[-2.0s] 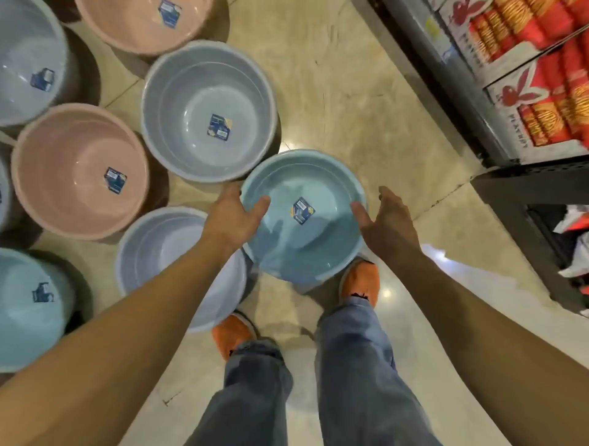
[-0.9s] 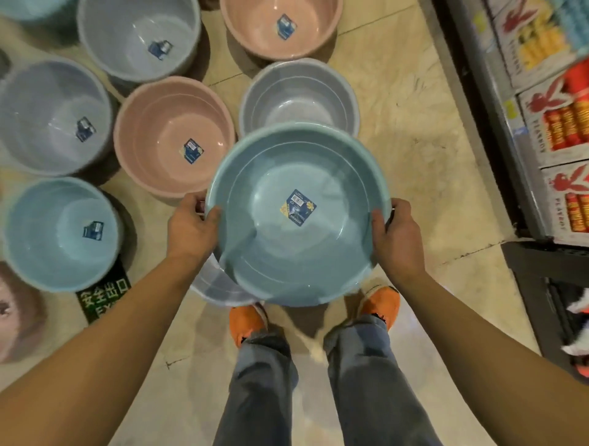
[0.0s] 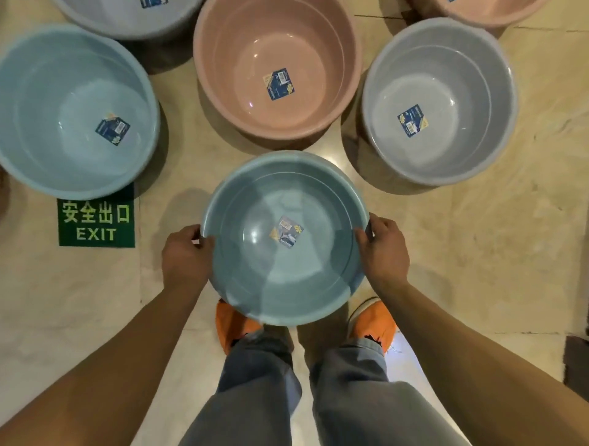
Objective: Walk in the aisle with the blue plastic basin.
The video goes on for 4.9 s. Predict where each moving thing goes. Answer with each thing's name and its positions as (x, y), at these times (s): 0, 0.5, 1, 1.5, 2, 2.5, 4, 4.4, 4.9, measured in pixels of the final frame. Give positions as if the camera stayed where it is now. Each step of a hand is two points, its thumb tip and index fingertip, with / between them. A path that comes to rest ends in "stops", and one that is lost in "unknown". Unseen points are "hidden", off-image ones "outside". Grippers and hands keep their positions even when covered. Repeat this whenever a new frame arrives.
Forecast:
blue plastic basin: (285, 238) (293, 236) (488, 157) (583, 58) (455, 103) (440, 112) outside outside outside
left hand: (207, 235)/(205, 227) (214, 226)/(204, 217) (343, 105)/(327, 90) (456, 4)/(436, 4) (375, 87)/(369, 99) (373, 100)/(362, 108) outside outside outside
right hand: (359, 223)/(357, 219) (372, 225)/(374, 215) outside outside (537, 101)/(524, 104) (510, 111)/(508, 105) outside outside outside

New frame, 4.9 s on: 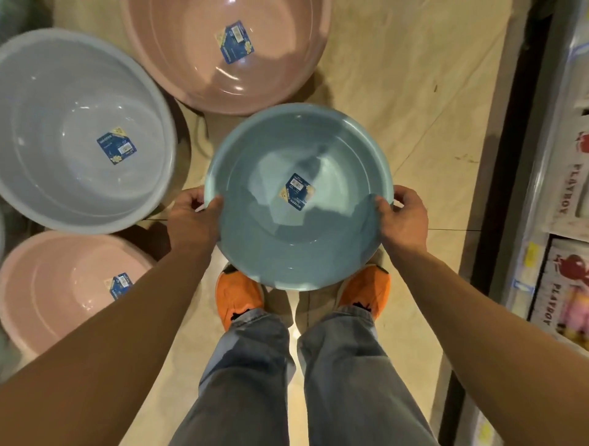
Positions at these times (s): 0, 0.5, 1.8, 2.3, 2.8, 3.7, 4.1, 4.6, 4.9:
blue plastic basin: (299, 196) (293, 203) outside outside outside outside outside (53, 136) (67, 133)
left hand: (218, 193)/(212, 195) (183, 184)/(167, 188) outside outside/(116, 12) outside outside outside (42, 228)/(44, 229) (46, 219)/(51, 222)
right hand: (380, 193)/(386, 187) (406, 192)/(416, 185) outside outside outside outside outside (65, 29)/(62, 18) (87, 31)/(88, 22)

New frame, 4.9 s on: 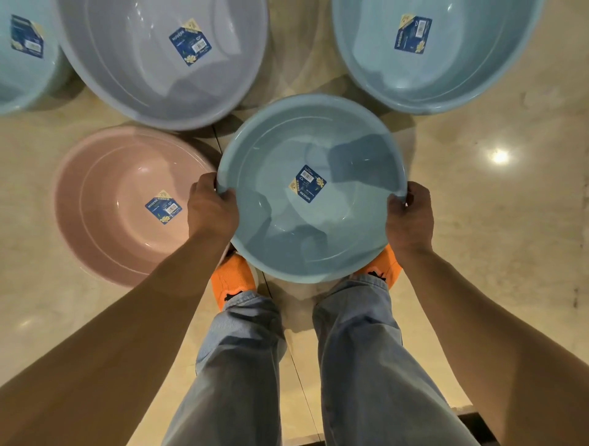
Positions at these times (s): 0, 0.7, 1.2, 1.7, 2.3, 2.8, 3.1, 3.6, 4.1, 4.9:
blue plastic basin: (311, 188) (352, 195) (373, 203) (372, 198) (258, 196) (84, 242) (127, 235) (152, 232) (103, 239) outside
left hand: (227, 188)/(221, 177) (237, 168)/(230, 159) (271, 182)/(266, 174) (290, 178)/(282, 171) (109, 203)/(88, 181) outside (54, 279)/(47, 264) (96, 273)/(87, 270) (24, 280)/(3, 275) outside
right hand: (398, 198)/(403, 186) (464, 217)/(460, 213) (473, 222)/(478, 211) (452, 218)/(460, 209) (409, 186)/(423, 158) (197, 186)/(204, 156) (196, 187)/(189, 171) (209, 189)/(214, 170) (191, 185)/(190, 156) outside

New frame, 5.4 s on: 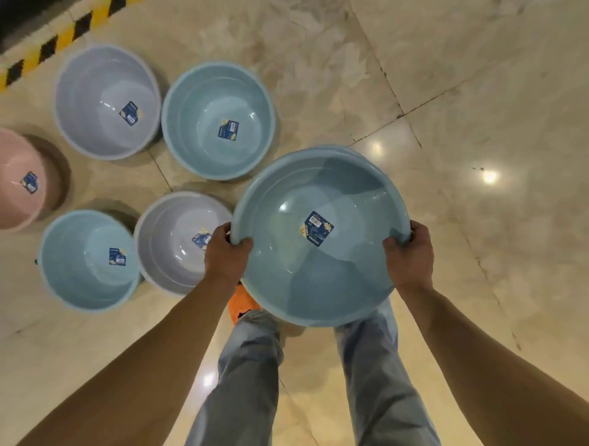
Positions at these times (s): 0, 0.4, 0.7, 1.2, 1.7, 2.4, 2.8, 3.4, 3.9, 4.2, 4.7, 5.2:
blue plastic basin: (320, 237) (338, 205) (331, 202) (327, 206) (289, 197) (188, 99) (196, 96) (210, 116) (174, 81) (88, 49) (37, 64) (61, 87)
left hand: (250, 238)/(238, 224) (280, 211)/(273, 209) (281, 211)/(276, 207) (280, 215)/(269, 207) (228, 214)/(213, 208) (137, 142)/(126, 144) (156, 138)/(153, 144) (180, 156)/(175, 162) (134, 131)/(129, 139) (52, 115)/(48, 126) (22, 127)/(21, 139) (58, 137)/(59, 148)
right hand: (393, 240)/(402, 224) (402, 214)/(410, 197) (387, 215)/(393, 201) (378, 217)/(386, 202) (358, 186)/(362, 164) (252, 64)/(245, 41) (246, 54)/(240, 39) (253, 81)/(248, 70) (221, 31)/(213, 13) outside outside (64, 26)/(58, 18)

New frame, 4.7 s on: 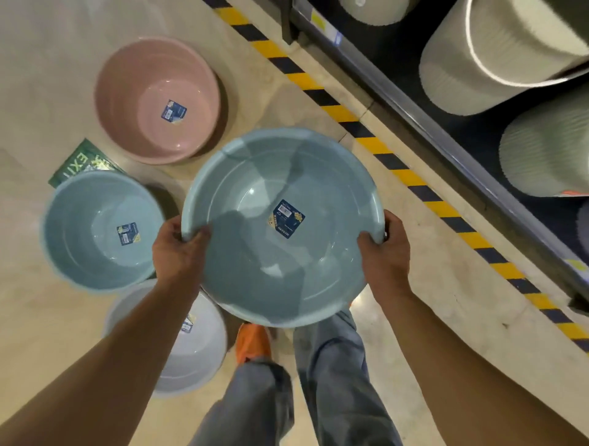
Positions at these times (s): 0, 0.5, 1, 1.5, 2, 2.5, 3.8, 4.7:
blue plastic basin: (283, 227) (279, 194) (280, 200) (242, 213) (130, 327) (132, 367) (55, 394) (46, 239)
left hand: (209, 227)/(195, 220) (223, 207)/(213, 201) (228, 214)/(214, 207) (179, 245)/(164, 239) (71, 383)/(50, 382) (89, 413)/(79, 414) outside outside
right hand: (363, 237)/(370, 213) (341, 188)/(347, 172) (332, 197)/(342, 182) (308, 199)/(311, 175) (194, 266)/(186, 241) (181, 325)/(181, 299) (117, 340)/(110, 313) (99, 213)/(103, 187)

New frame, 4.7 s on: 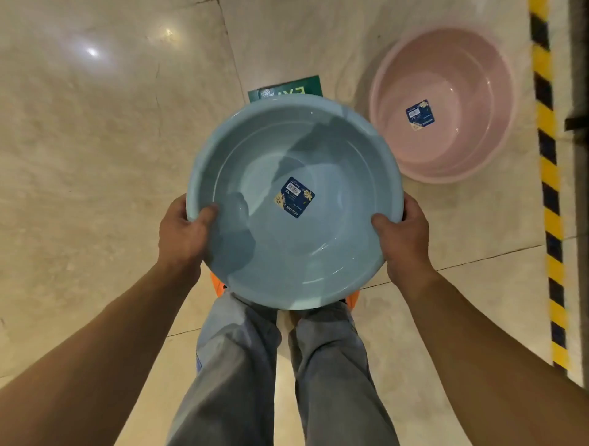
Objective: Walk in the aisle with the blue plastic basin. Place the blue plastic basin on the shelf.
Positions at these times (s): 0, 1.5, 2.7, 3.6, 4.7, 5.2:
blue plastic basin: (295, 201) (487, 63) (461, 96) hidden hidden hidden
left hand: (211, 206)/(206, 198) outside (401, 64)/(389, 49) unknown
right hand: (375, 217)/(388, 189) (553, 134)/outside (502, 146)/(518, 134) outside unknown

